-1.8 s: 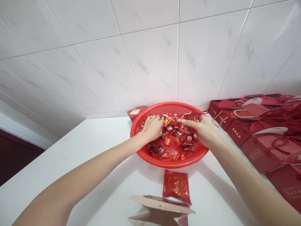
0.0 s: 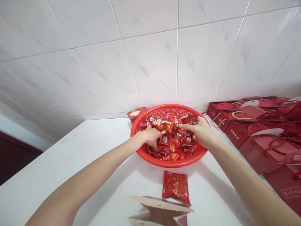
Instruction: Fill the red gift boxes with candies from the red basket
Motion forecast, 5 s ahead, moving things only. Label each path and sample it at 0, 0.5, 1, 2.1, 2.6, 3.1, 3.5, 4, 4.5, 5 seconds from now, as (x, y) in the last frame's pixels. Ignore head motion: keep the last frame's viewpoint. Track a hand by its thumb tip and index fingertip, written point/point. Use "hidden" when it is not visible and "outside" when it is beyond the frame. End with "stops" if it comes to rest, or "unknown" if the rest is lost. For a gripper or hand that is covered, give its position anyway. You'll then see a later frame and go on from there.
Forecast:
left hand: (157, 153)/(157, 147) (164, 153)/(164, 155) (174, 126)/(166, 132) (174, 139)/(178, 136) (182, 144)/(184, 140) (176, 128)/(179, 129) (179, 135)/(185, 133) (176, 136)/(181, 134) (179, 137)/(180, 135) (178, 121)/(178, 124)
right hand: (178, 125)/(183, 123) (179, 125)/(182, 123) (177, 124)/(181, 124) (183, 119)/(185, 117) (182, 119)/(186, 118) (183, 119)/(186, 119) stops

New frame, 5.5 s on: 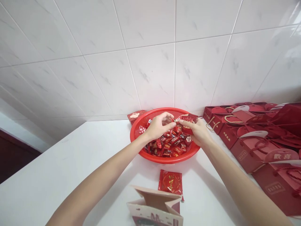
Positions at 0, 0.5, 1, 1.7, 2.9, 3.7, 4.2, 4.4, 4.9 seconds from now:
bunch of red wrapped candies and snack packets: (187, 120) (189, 119) (186, 120) (207, 144) (195, 168) (163, 195) (165, 184) (175, 173) (158, 172)
red and cream gift box with cartoon couple: (156, 207) (156, 207) (156, 207) (162, 197) (139, 196) (159, 201) (160, 197) (162, 196) (165, 197)
left hand: (177, 125)/(174, 122) (173, 145)/(173, 141) (174, 130)/(171, 125) (148, 179)/(147, 190) (141, 171)/(145, 179) (157, 175)/(162, 187) (157, 170)/(161, 181) (157, 170)/(166, 175) (159, 178)/(155, 178)
right hand: (179, 120)/(180, 119) (180, 118)/(184, 119) (178, 119)/(179, 117) (182, 150)/(186, 133) (173, 174)/(168, 164) (155, 198)/(144, 201) (159, 186)/(145, 185) (155, 173)/(161, 173) (139, 171)/(152, 175)

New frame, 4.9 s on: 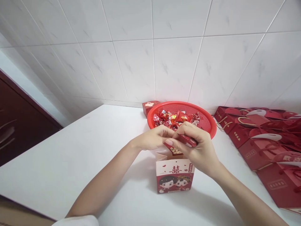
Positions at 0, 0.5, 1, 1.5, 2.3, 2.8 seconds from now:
bunch of red wrapped candies and snack packets: (182, 143) (187, 149) (179, 144) hidden hidden hidden
left hand: (181, 149)/(175, 150) (185, 143)/(182, 151) (180, 147)/(177, 150) (171, 165)/(185, 140) (171, 169)/(162, 160) (169, 160)/(161, 160)
right hand: (167, 140)/(176, 145) (175, 150)/(175, 149) (172, 145)/(174, 148) (190, 150)/(185, 131) (186, 160)/(195, 170) (189, 162)/(197, 168)

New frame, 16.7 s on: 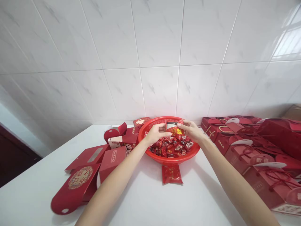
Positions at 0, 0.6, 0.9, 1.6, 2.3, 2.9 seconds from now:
red snack packet with yellow and white print: (174, 129) (177, 135) (178, 136) (175, 130) (175, 129) (179, 126)
left hand: (174, 135)/(173, 127) (173, 140)/(171, 142) (175, 138)/(169, 144) (172, 135)/(168, 139) (169, 141)/(172, 133) (156, 133)/(156, 133)

